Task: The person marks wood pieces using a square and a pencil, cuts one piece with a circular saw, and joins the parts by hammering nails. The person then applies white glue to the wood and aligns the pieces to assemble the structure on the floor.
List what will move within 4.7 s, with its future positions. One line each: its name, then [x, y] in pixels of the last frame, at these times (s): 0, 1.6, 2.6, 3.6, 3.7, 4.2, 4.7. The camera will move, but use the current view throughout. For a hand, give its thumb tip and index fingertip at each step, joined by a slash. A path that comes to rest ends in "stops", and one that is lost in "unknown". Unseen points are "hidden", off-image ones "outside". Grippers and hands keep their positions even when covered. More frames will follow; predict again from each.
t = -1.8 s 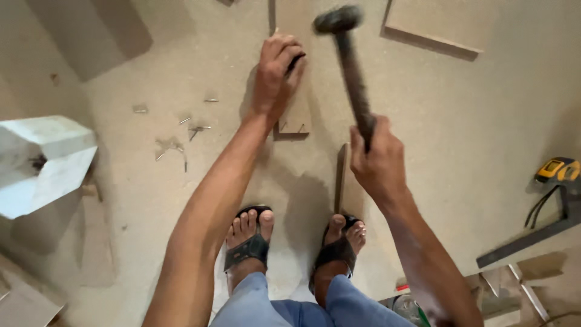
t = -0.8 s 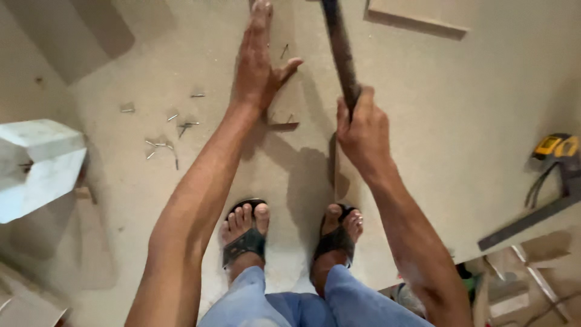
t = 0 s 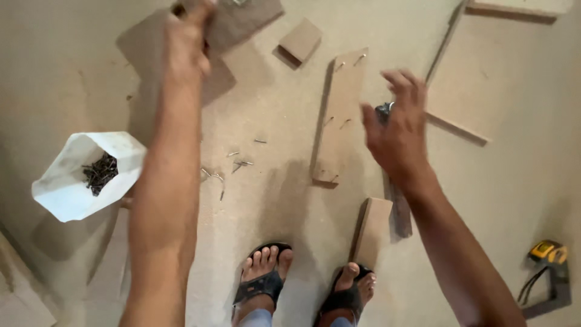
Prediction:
wood strip with nails: [340, 118] [229, 157] [185, 160] [181, 127] [167, 122] [153, 105] [150, 115]
left hand: outside [225, 174]/[236, 142] [174, 158]/[208, 140] [172, 132]/[194, 107] [158, 125]/[183, 97] [124, 91]/[153, 75] [123, 108]/[151, 85]
right hand: [360, 104]/[382, 72] [225, 33]/outside [242, 97]/[218, 61] [179, 124]/[138, 90] [182, 134]/[141, 99] [193, 183]/[163, 140] [225, 111]/[220, 74]

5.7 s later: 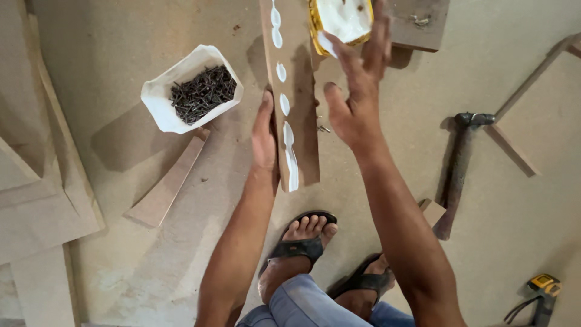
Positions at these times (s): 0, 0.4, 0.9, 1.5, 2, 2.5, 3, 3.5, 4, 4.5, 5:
wood strip with nails: [292, 86] [298, 92] [288, 76] [272, 80] [282, 100] [285, 100] [291, 96] [283, 85] [387, 79] [541, 126] [525, 126]
wooden panel with raised edge strip: [545, 107] [545, 107] [545, 107] [545, 107] [545, 107] [545, 107] [545, 107] [545, 107] [545, 107] [545, 107] outside
left hand: [266, 96]/[296, 81] [270, 98]/[288, 81] [253, 67]/[281, 55] [232, 53]/[271, 46] [258, 109]/[277, 96] [261, 109]/[282, 96] [262, 99]/[284, 80] [243, 62]/[281, 55] [383, 18]/[409, 34] [577, 102]/[562, 104] [515, 118]/[507, 127]
right hand: [333, 85]/[327, 45] [319, 69]/[316, 24] [313, 119]/[301, 74] [337, 158]/[327, 125] [316, 70]/[333, 30] [326, 95]/[319, 57] [299, 91]/[294, 52] [310, 168]/[300, 125] [507, 227]/[504, 179] [511, 170]/[526, 146] [550, 134]/[573, 109]

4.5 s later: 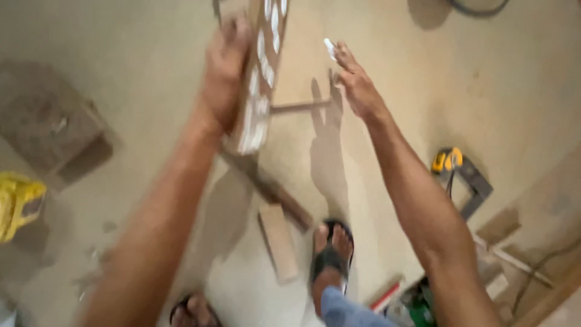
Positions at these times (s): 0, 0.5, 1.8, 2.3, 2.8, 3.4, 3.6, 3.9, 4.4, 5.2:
wood strip with nails: [261, 64] [281, 53] [301, 74] [295, 66] [299, 63] [328, 113] [333, 121] [328, 119] [323, 126] [334, 126]
wooden panel with raised edge strip: [290, 59] [300, 44] [327, 66] [319, 48] [324, 44] [369, 39] stops
left hand: [244, 30]/[258, 27] [258, 63]/[276, 64] [273, 40]/[289, 44] [272, 53]/[293, 53] [280, 61]/[293, 62] [305, 102]/[328, 100] [311, 107]/[340, 108] [305, 104]/[339, 108] [300, 106]/[335, 107] [307, 108]/[345, 112]
right hand: [337, 75]/[330, 44] [333, 19]/outside [369, 118]/[349, 83] [374, 15]/outside [387, 25]/outside [394, 126]/[392, 71] [373, 115]/[385, 53] [367, 120]/[362, 62] [378, 99]/[356, 67] [399, 87]/[369, 66]

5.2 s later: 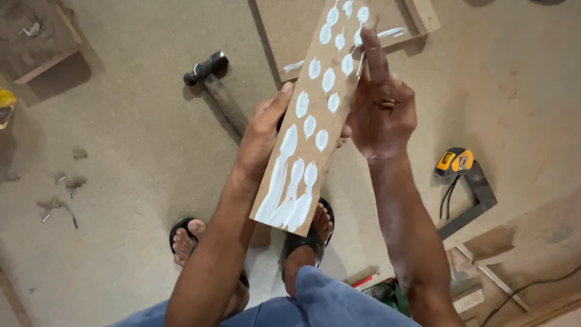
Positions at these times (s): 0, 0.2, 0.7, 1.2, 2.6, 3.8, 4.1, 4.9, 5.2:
ball-peen hammer: [231, 113] [231, 113] [231, 113] [231, 113] [231, 113] [231, 113] [231, 113] [231, 113] [222, 148]
wood strip with nails: [316, 109] [315, 102] [317, 100] [335, 55] [317, 72] [319, 62] [321, 59] stops
wooden panel with raised edge strip: [327, 18] [327, 18] [327, 18] [325, 13] [317, 32] stops
left hand: [287, 82]/[332, 95] [288, 76]/[335, 88] [295, 77]/[324, 86] [343, 83]/[340, 30] [333, 76]/[350, 49] [329, 79]/[346, 45] [320, 82]/[331, 43] [249, 89]/[237, 59] [166, 77]/[150, 62]
right hand: [402, 75]/[371, 44] [397, 90]/[371, 51] [389, 98]/[390, 59] [437, 48]/[451, 10] [389, 83]/[411, 58] [388, 81]/[397, 61] [391, 78]/[397, 57] [366, 90]/[387, 70] [227, 148]/[236, 116]

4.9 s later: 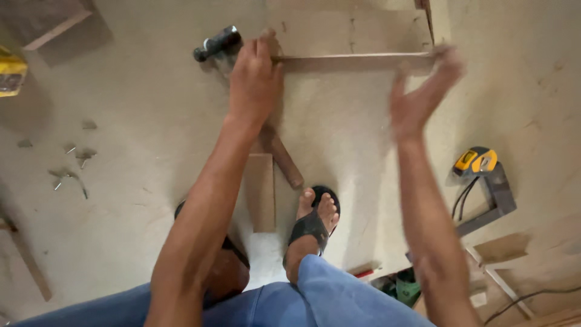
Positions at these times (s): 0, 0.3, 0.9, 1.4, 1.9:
ball-peen hammer: [252, 114] [257, 110] [358, 138] [355, 125] [324, 62]
wood strip with nails: [352, 34] [352, 38] [352, 38] [343, 41] [343, 38]
left hand: [279, 64]/[271, 32] [203, 44]/[190, 27] [281, 72]/[258, 41] [280, 65]/[269, 40] [278, 57]/[268, 35]
right hand: [394, 73]/[418, 53] [251, 122]/[263, 91] [343, 148]/[361, 122] [343, 133]/[357, 106] [325, 106]/[336, 95]

